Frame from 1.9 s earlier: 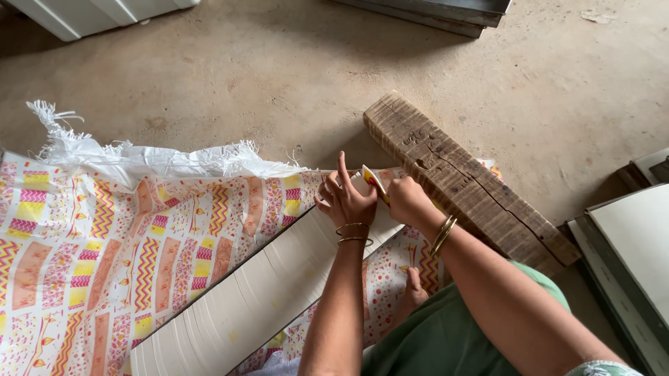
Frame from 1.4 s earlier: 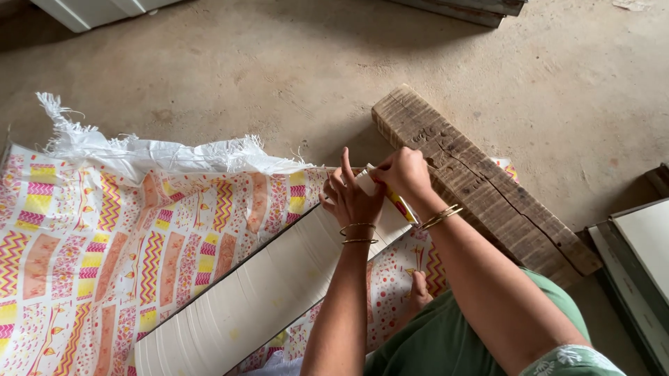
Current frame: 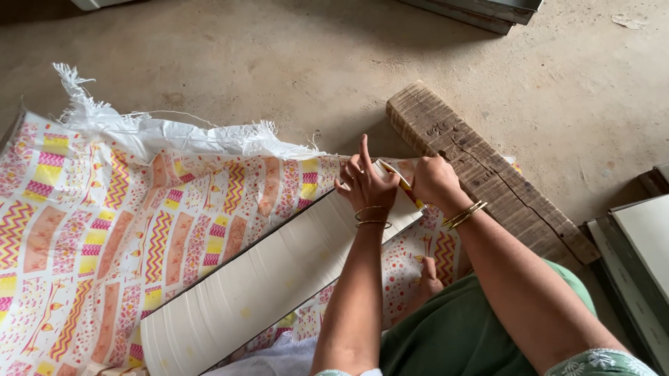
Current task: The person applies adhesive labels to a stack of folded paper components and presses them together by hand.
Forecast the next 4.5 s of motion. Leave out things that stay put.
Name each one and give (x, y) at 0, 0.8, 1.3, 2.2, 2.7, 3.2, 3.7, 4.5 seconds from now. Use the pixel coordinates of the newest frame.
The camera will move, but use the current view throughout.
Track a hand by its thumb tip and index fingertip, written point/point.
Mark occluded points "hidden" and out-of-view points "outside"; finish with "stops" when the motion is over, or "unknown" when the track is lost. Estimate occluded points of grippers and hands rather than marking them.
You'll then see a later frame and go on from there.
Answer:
rubber-banded bundle of red and white paper blanks: hidden hidden hidden outside (186, 329) (275, 265) (373, 194) (447, 176)
left hand: (394, 174)/(362, 136) (391, 175)/(364, 137) (388, 177)/(363, 136) (391, 179)/(369, 137) (184, 347)/(166, 345) (152, 338)/(89, 365) (372, 215)/(358, 178) (437, 192)/(446, 171)
right hand: (417, 187)/(425, 182) (414, 195)/(419, 191) (407, 183)/(416, 182) (402, 183)/(411, 177) (427, 215)/(434, 207) (434, 153)/(441, 159) (516, 99)/(511, 107) (582, 85)/(568, 90)

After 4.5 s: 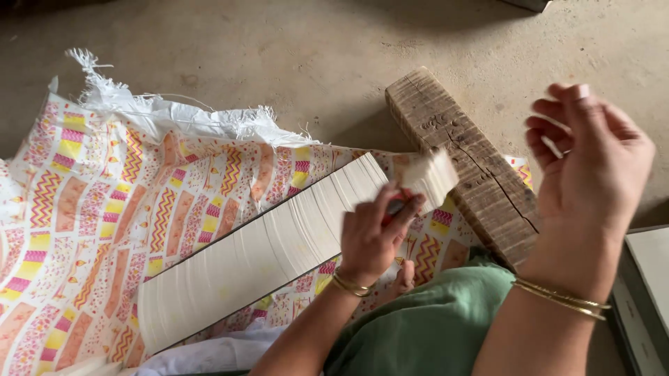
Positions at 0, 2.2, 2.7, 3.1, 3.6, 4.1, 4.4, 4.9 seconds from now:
rubber-banded bundle of red and white paper blanks: (410, 193) (179, 249) stops
left hand: (409, 206)/(416, 185) outside outside outside outside outside outside outside

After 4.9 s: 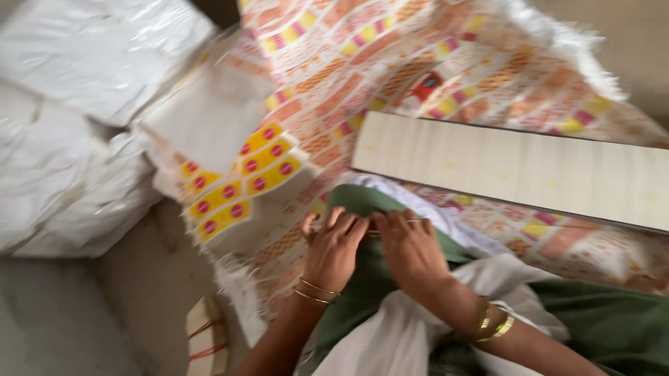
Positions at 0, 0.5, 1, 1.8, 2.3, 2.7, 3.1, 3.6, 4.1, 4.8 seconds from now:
thin bunch of yellow labels with pink circles: (371, 228) (366, 222) (475, 185) outside outside outside (663, 159) (668, 171) outside outside
left hand: (361, 233)/(358, 218) (324, 225)/(325, 200) (450, 172)/(466, 166) outside outside outside outside outside outside outside
right hand: (387, 241)/(379, 212) (381, 231)/(377, 221) (490, 192)/(493, 175) outside outside outside outside outside outside outside

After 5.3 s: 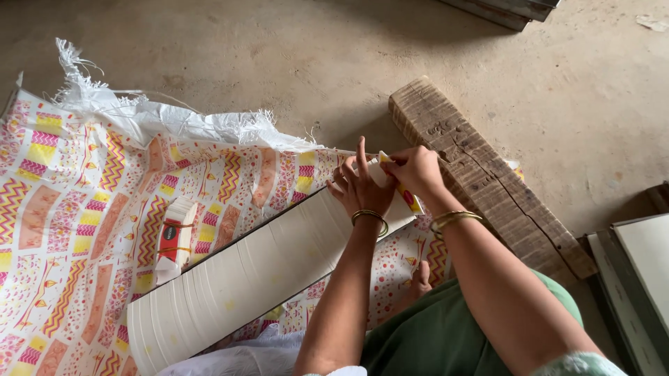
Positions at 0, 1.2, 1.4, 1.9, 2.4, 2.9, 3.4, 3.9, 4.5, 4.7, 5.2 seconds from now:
left hand: (396, 171)/(360, 139) (388, 178)/(359, 138) (389, 178)/(359, 139) (386, 180)/(359, 139) (391, 177)/(362, 140) (393, 179)/(366, 140) (384, 180)/(362, 138) stops
right hand: (388, 166)/(394, 161) (405, 193)/(410, 189) (409, 192)/(411, 188) (407, 195)/(409, 193) (387, 167)/(392, 164) (391, 170)/(397, 168) (403, 195)/(409, 192) (403, 196)/(408, 192) (410, 197)/(413, 194) (407, 195)/(412, 195) (397, 189)/(403, 185)

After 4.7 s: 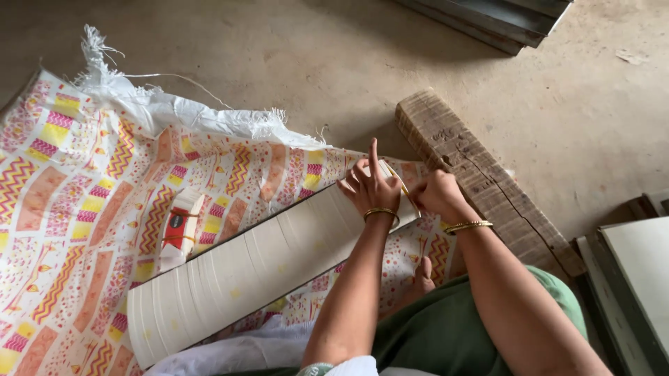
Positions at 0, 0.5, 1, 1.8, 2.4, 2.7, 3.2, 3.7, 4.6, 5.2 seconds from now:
rubber-banded bundle of red and white paper blanks: (181, 228) (181, 228) (181, 228) (181, 228) (181, 228) (181, 228) (181, 228) (181, 228) (195, 209) (383, 124)
left hand: (394, 178)/(372, 139) (394, 179)/(368, 140) (389, 183)/(367, 143) (391, 180)/(368, 141) (393, 180)/(369, 141) (393, 179)/(366, 141) (393, 178)/(366, 139) (393, 177)/(370, 140) (214, 221)/(177, 192) (399, 169)/(390, 132)
right hand: (411, 193)/(416, 195) (402, 188)/(408, 184) (402, 187)/(407, 184) (424, 216)/(428, 211) (406, 182)/(408, 177) (400, 182)/(404, 177) (398, 181)/(402, 178) (412, 194)/(415, 191) (440, 167)/(447, 174) (473, 101)/(474, 105)

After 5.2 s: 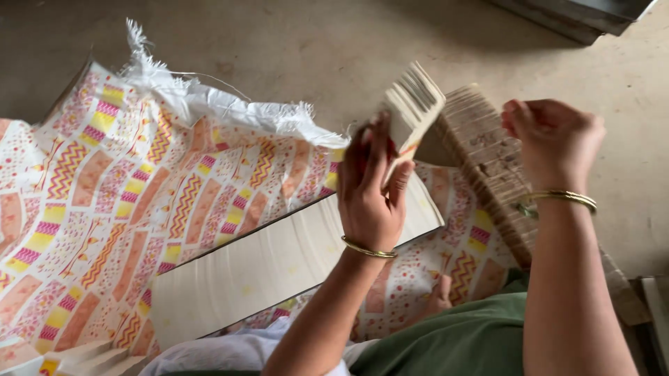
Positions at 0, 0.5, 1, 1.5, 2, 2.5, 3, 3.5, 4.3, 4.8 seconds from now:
long tray packed with white paper blanks: (298, 256) (298, 256) (298, 256) (298, 256) (298, 256) (298, 256) (316, 248) (329, 233) (312, 216) hidden
rubber-banded bundle of red and white paper blanks: (400, 131) (444, 207) (446, 141) (428, 172) (446, 136) (446, 232) (137, 297) (102, 335) (102, 335) (91, 338)
left hand: (416, 181)/(407, 140) (450, 213)/(461, 191) (442, 183)/(439, 151) (424, 170)/(424, 141) (437, 181)/(442, 146) (428, 236)/(450, 217) (162, 279)/(130, 270) (193, 278)/(182, 299) (166, 260)/(138, 263) (138, 289)/(102, 302)
right hand: (509, 106)/(510, 110) (611, 82)/(595, 91) outside/(668, 91) outside (609, 87)/(587, 98) (540, 111)/(525, 118) (412, 170)/(417, 165) (425, 181)/(449, 169) (427, 187)/(449, 167) unknown

